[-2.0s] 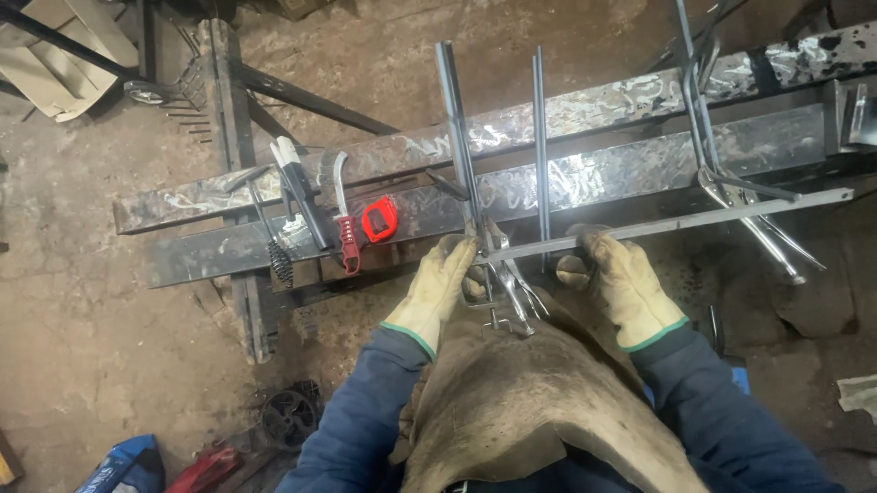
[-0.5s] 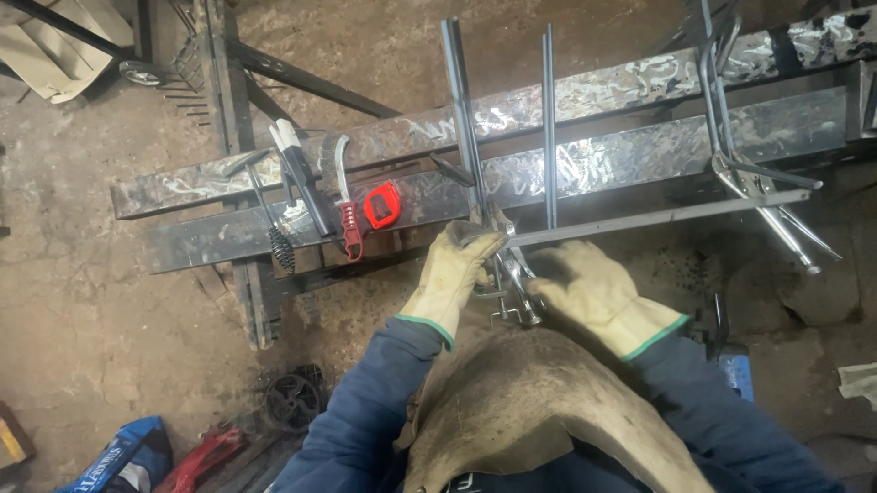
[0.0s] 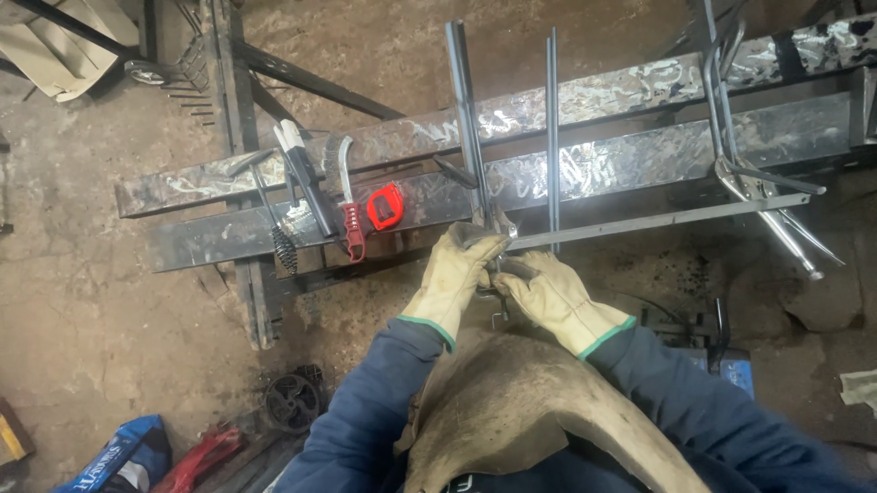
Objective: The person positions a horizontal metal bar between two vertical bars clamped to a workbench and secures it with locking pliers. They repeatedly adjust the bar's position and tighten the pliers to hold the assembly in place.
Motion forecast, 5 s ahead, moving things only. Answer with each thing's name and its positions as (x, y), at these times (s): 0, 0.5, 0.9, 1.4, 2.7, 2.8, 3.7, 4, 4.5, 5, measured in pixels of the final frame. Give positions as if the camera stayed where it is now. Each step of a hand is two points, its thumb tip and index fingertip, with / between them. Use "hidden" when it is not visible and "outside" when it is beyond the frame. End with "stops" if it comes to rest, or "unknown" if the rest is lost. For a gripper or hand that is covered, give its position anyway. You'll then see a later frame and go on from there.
long flat metal bar: (655, 222) (658, 220) (662, 218) (693, 218) (690, 217) (688, 216) (694, 214) (681, 222) (688, 214) (681, 217)
left hand: (497, 238)/(489, 227) (499, 238)/(489, 227) (497, 240)/(467, 220) (486, 227)/(490, 231) stops
right hand: (504, 278)/(501, 268) (511, 273)/(518, 256) (631, 218)/(591, 213) (629, 216)/(607, 212) (619, 217)/(601, 218) (624, 213)/(603, 214) (628, 225)/(602, 209) (593, 278)/(592, 271) (539, 352)/(522, 332) (519, 332)/(509, 338)

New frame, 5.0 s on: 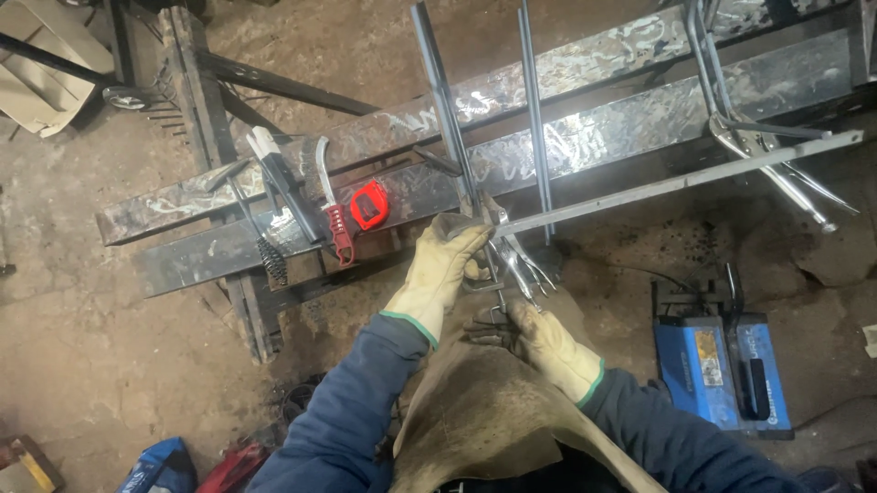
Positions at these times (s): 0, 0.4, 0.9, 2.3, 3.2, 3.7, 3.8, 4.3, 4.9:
left hand: (485, 229)/(477, 223) (483, 229)/(475, 219) (486, 227)/(477, 220) (489, 228)/(479, 217) (494, 225)/(491, 213) (493, 224)/(486, 218) (491, 224)/(484, 218) (466, 213)/(466, 202) (466, 219)/(470, 218)
right hand: (522, 320)/(513, 327) (534, 314)/(515, 320) (506, 329)/(505, 320) (647, 234)/(611, 217) (653, 173)/(629, 183) (652, 175)/(628, 181) (653, 173)/(628, 180) (656, 171)/(629, 182) (675, 165)/(640, 172)

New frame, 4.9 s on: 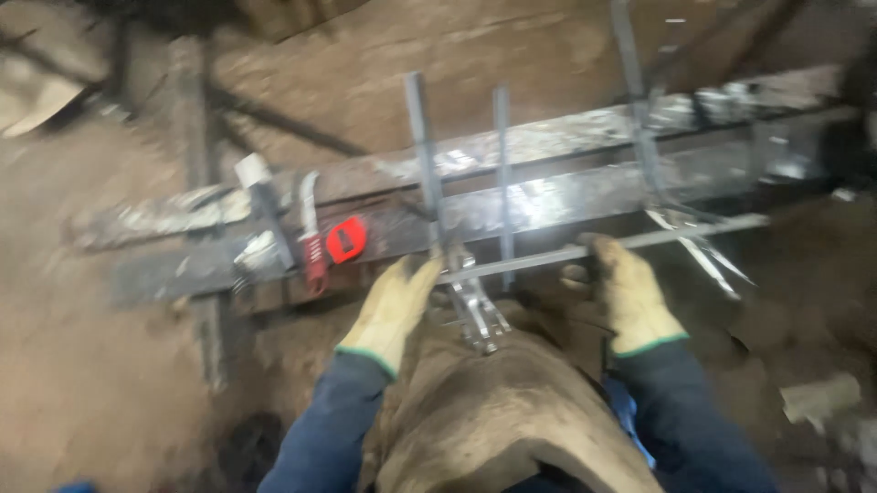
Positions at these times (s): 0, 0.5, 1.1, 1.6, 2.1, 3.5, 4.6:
long flat metal bar: (606, 248) (622, 249) (632, 246) (619, 253) (612, 233) (616, 241) (620, 244)
left hand: (435, 262)/(438, 262) (442, 261)/(442, 248) (463, 262)/(460, 254) (457, 268)/(453, 254) (458, 264)/(455, 257) (451, 263)/(448, 259) (439, 257)/(433, 246)
right hand: (613, 233)/(587, 237) (635, 234)/(602, 235) (633, 233)/(610, 236) (617, 275)/(592, 266) (498, 372)/(483, 346) (542, 254)/(529, 248) (548, 261)/(534, 249)

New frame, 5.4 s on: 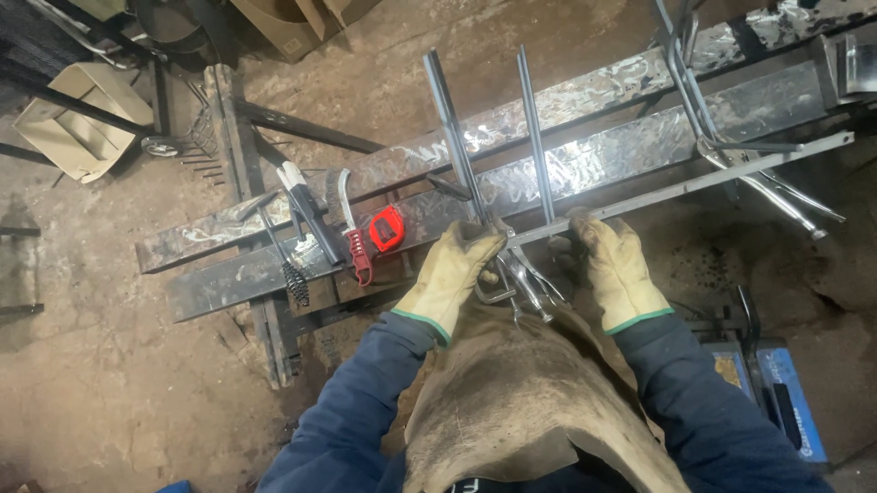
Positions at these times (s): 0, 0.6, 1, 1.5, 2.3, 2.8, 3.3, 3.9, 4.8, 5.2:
long flat metal bar: (674, 190) (650, 202) (652, 191) (650, 194) (687, 201) (692, 200) (693, 199) (692, 198) stops
left hand: (498, 240)/(486, 227) (494, 237)/(486, 225) (492, 232)/(482, 217) (493, 237)/(479, 221) (493, 238)/(492, 224) (485, 238)/(489, 225) (496, 242)/(496, 234) (481, 238)/(492, 231) (494, 246)/(495, 233) (506, 249)/(506, 237)
right hand: (585, 219)/(576, 212) (574, 318)/(553, 303) (513, 326)/(513, 325) (587, 271)/(561, 243) (620, 212)/(597, 212) (620, 211)/(597, 215) (618, 212)/(593, 215) (613, 211)/(589, 216) (616, 228)/(596, 216) (616, 222)/(591, 219)

